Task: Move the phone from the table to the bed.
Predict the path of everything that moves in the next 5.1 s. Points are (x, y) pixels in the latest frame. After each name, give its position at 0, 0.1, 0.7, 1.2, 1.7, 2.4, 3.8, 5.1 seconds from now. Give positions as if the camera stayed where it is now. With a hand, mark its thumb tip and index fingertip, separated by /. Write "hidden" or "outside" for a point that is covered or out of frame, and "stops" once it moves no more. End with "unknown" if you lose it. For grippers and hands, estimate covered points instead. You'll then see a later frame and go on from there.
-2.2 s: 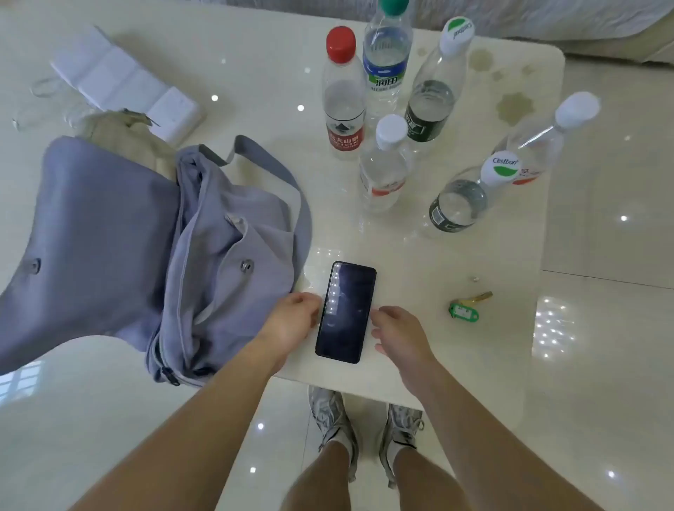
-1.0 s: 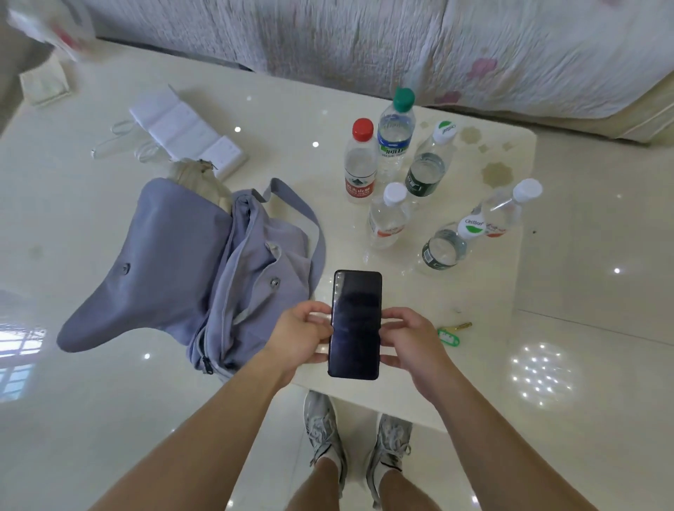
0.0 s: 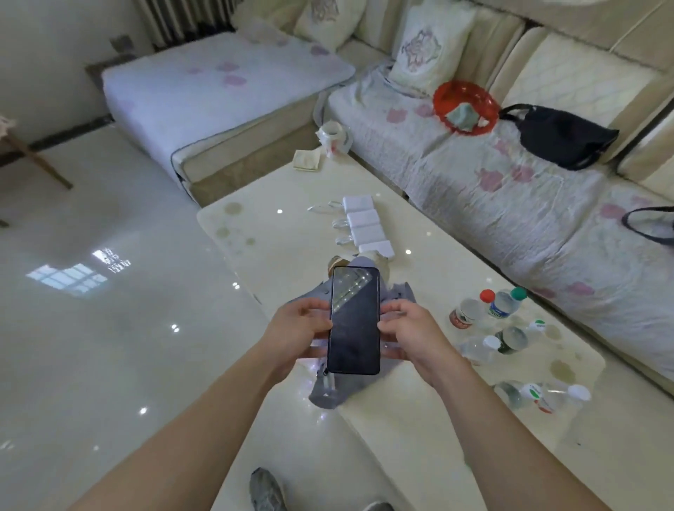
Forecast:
black smartphone: (354, 320) (323, 311) (112, 262) (3, 218) outside outside outside (98, 3)
left hand: (331, 325)/(334, 312) (301, 316)/(303, 305) (83, 276)/(95, 263) outside outside outside outside (86, 3)/(93, 0)
right hand: (381, 325)/(376, 310) (351, 314)/(346, 300) (138, 263)/(140, 252) (41, 213)/(36, 207) outside outside outside (110, 8)/(109, 5)

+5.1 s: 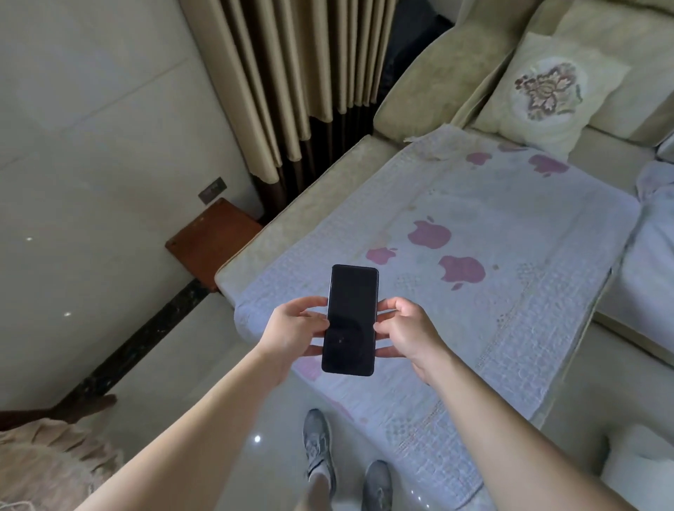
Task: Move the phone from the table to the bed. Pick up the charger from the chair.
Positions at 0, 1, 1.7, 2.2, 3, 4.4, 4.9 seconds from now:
black smartphone: (351, 319) (356, 295) (356, 298) (356, 298) (350, 302) stops
left hand: (321, 326)/(330, 307) (339, 292)/(351, 284) (339, 296)/(353, 287) (340, 295)/(354, 286) (339, 273)/(339, 262) (30, 439)/(23, 431) outside
right hand: (382, 326)/(371, 312) (369, 308)/(368, 298) (365, 306)/(365, 299) (366, 309)/(367, 299) (366, 286)/(374, 278) (136, 343)/(154, 305) outside

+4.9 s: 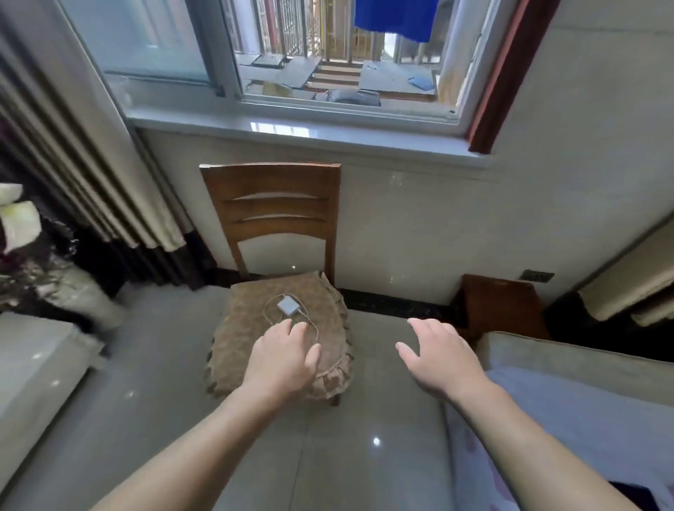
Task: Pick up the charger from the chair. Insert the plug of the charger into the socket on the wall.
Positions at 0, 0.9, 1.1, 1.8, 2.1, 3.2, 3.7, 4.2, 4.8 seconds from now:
white charger with cable: (289, 306) (289, 306) (289, 306) (289, 306) (288, 306) (289, 289) (293, 259) (309, 246) (409, 264)
left hand: (317, 343)/(302, 328) (260, 273)/(251, 268) (258, 276)/(256, 279) (272, 317)/(274, 318) (280, 312)/(277, 316) (286, 297)/(285, 295) (286, 267)/(284, 265) (299, 252)/(297, 250) (394, 267)/(395, 267)
right hand: (399, 340)/(410, 318) (297, 274)/(307, 265) (293, 275)/(306, 270) (294, 299)/(305, 299) (293, 304)/(299, 303) (294, 293)/(295, 289) (297, 266)/(302, 263) (312, 256)/(320, 255) (410, 280)/(418, 275)

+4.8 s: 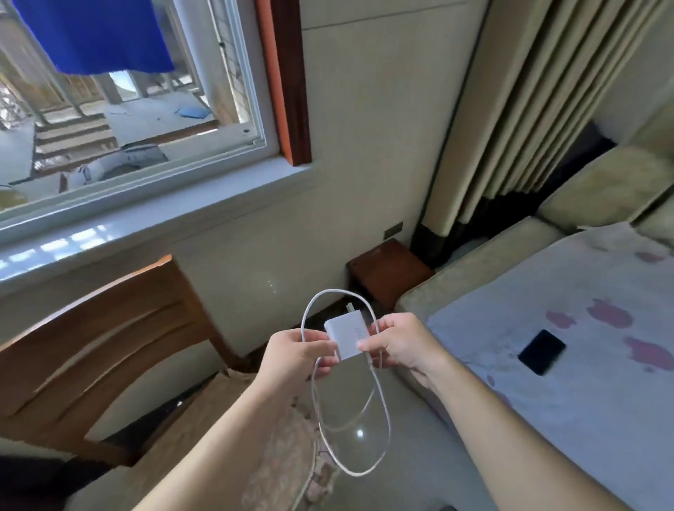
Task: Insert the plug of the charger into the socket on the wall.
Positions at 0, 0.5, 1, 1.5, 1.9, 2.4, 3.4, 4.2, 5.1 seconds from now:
white charger with cable: (348, 335) (494, 285) (544, 249) (535, 230) (511, 249) (484, 280) (479, 284) (480, 281) (471, 249)
left hand: (335, 350)/(334, 346) (473, 292)/(474, 291) (524, 252)/(522, 253) (519, 235)/(521, 231) (500, 252)/(498, 251) (476, 280)/(476, 280) (468, 283)/(457, 274) (475, 284)/(474, 278) (472, 253)/(464, 254)
right hand: (361, 352)/(365, 342) (501, 297)/(501, 295) (548, 260)/(547, 261) (535, 240)/(537, 242) (512, 257)/(513, 257) (484, 287)/(487, 287) (486, 290)/(492, 290) (477, 288)/(481, 288) (475, 257)/(476, 249)

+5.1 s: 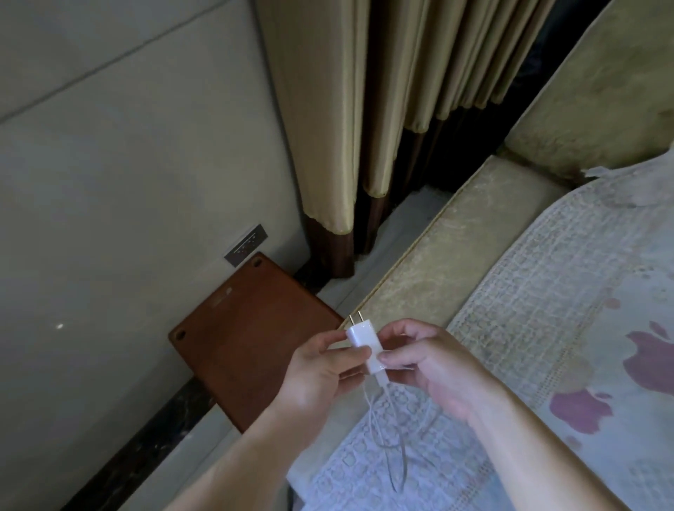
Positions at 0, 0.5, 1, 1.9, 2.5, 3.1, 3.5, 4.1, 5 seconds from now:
white charger with cable: (365, 347) (311, 318) (262, 278) (254, 264) (250, 260) (252, 260) (248, 257) stops
left hand: (369, 353)/(358, 337) (314, 323)/(316, 315) (263, 283)/(271, 280) (259, 268)/(263, 263) (255, 264)/(258, 257) (255, 262)/(261, 259) (252, 260)/(256, 256) (253, 260)/(257, 255) (252, 267)/(255, 269)
right hand: (379, 364)/(375, 346) (325, 331)/(314, 317) (271, 292)/(264, 279) (264, 273)/(260, 266) (260, 267)/(257, 259) (263, 267)/(262, 259) (259, 264)/(259, 257) (258, 263)/(257, 259) (263, 262)/(268, 251)

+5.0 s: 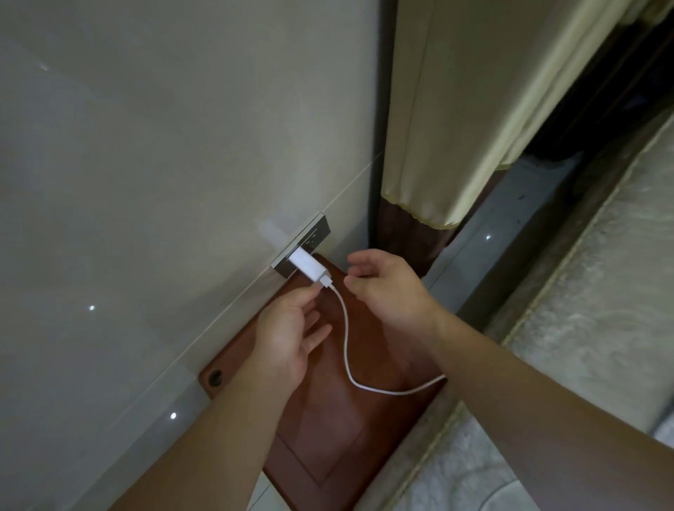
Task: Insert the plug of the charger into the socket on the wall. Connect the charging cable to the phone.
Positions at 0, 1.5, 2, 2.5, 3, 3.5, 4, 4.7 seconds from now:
white charger with cable: (309, 266) (499, 412) (493, 410) (600, 476) outside outside outside outside
left hand: (320, 286)/(321, 286) (570, 489)/(551, 442) (589, 495)/outside outside outside outside outside outside
right hand: (341, 280)/(343, 261) outside/(628, 509) (609, 485)/(597, 502) outside outside outside outside outside

